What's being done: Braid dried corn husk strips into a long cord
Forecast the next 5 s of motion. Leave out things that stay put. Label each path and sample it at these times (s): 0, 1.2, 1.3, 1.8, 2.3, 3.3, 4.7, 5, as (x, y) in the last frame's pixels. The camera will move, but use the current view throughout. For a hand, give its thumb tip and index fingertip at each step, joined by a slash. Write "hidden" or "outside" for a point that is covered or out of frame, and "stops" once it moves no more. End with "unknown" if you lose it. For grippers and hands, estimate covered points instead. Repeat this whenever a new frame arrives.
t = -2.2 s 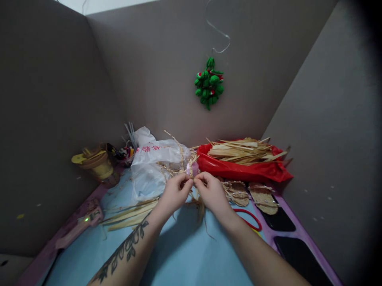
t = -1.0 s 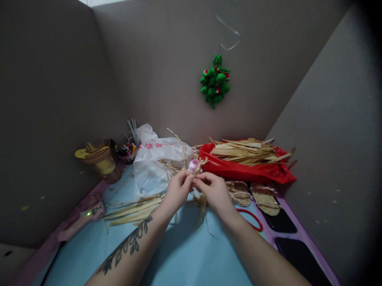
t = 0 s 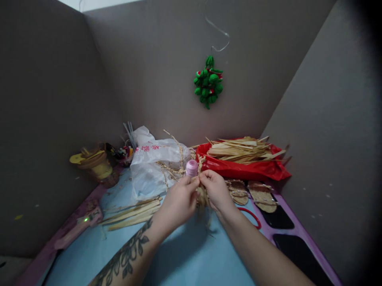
braided corn husk cord: (199, 179) (192, 179) (192, 179) (193, 180) (188, 179) (188, 178) (200, 186) (199, 184)
left hand: (197, 191)/(204, 184) (191, 181)/(194, 181) (191, 180)/(194, 183) (187, 173)/(186, 179) (181, 170)/(180, 176) (181, 173)/(180, 180) (200, 187)/(199, 193) (199, 186)/(198, 192)
right hand: (199, 174)/(201, 180) (192, 179)/(194, 184) (191, 179)/(195, 184) (226, 166)/(225, 166) (200, 188)/(200, 183) (204, 171)/(203, 168) (202, 191)/(200, 188) (205, 186)/(201, 185)

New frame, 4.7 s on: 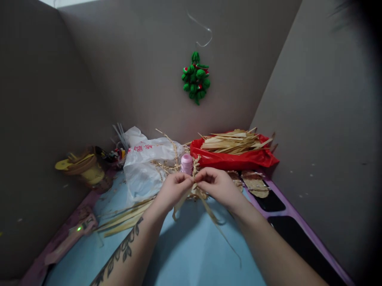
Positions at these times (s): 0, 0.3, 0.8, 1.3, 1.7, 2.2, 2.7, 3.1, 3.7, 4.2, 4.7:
left hand: (196, 180)/(195, 187) (194, 180)/(194, 186) (193, 175)/(193, 183) (192, 177)/(192, 183) (190, 174)/(190, 181) (192, 179)/(194, 181) (189, 181)/(190, 188) (195, 189)/(202, 191) (196, 182)/(197, 174) (193, 182)/(195, 186) (197, 179)/(192, 185)
right hand: (198, 184)/(196, 181) (200, 180)/(197, 179) (198, 177)/(195, 174) (191, 188)/(186, 190) (195, 177)/(196, 172) (194, 179)/(197, 184) (195, 181)/(193, 184) (198, 176)/(199, 181) (198, 176)/(198, 179) (196, 177)/(196, 181) (195, 181)/(195, 180)

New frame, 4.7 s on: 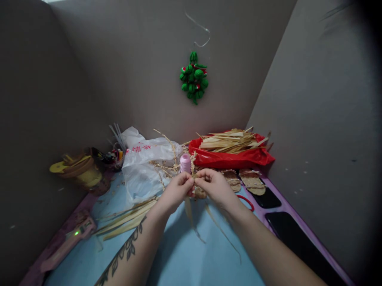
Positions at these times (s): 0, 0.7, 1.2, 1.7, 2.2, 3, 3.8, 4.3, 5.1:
left hand: (197, 179)/(192, 185) (194, 179)/(193, 188) (189, 178)/(189, 184) (188, 174)/(186, 182) (190, 177)/(190, 184) (193, 182)/(194, 179) (194, 182)/(193, 176) (194, 183)/(191, 184) (197, 186)/(196, 176)
right hand: (195, 180)/(195, 180) (197, 180)/(195, 181) (194, 180)/(197, 187) (189, 186)/(185, 185) (194, 179)/(194, 183) (201, 173)/(204, 179) (200, 176)/(201, 180) stops

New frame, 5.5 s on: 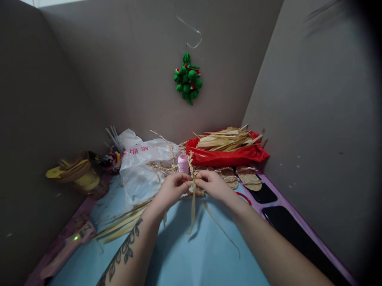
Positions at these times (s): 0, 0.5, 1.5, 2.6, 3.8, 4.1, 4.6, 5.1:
braided corn husk cord: (193, 176) (196, 175) (193, 176) (186, 173) (195, 228) (196, 227) (191, 230) (190, 227)
left hand: (195, 184)/(194, 182) (196, 184)/(199, 184) (195, 181)/(192, 187) (187, 172)/(184, 179) (196, 247)/(201, 251) (190, 239)/(193, 227) (190, 237)/(191, 248) (190, 226)/(191, 231)
right hand: (196, 181)/(199, 186) (196, 177)/(199, 181) (196, 178)/(195, 181) (192, 176)/(189, 174) (196, 232)/(197, 234) (196, 233)/(199, 237) (193, 237)/(195, 241) (192, 240)/(190, 236)

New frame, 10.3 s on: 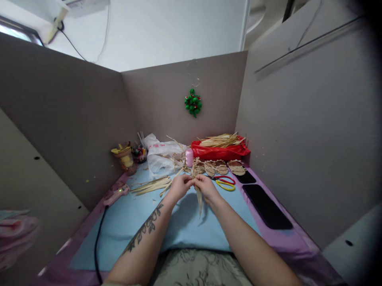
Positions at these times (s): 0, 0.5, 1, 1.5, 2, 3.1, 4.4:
braided corn husk cord: (195, 178) (192, 177) (187, 176) (190, 176) stops
left hand: (194, 181)/(193, 185) (191, 180)/(190, 185) (187, 174)/(187, 178) (189, 177)/(190, 182) (188, 180)/(189, 182) (192, 182)/(192, 186) (190, 179)/(190, 184)
right hand: (193, 181)/(195, 183) (194, 180)/(196, 183) (190, 182)/(186, 179) (190, 181)/(190, 181) (193, 181)/(193, 184) (192, 180)/(194, 185) (190, 179)/(192, 182)

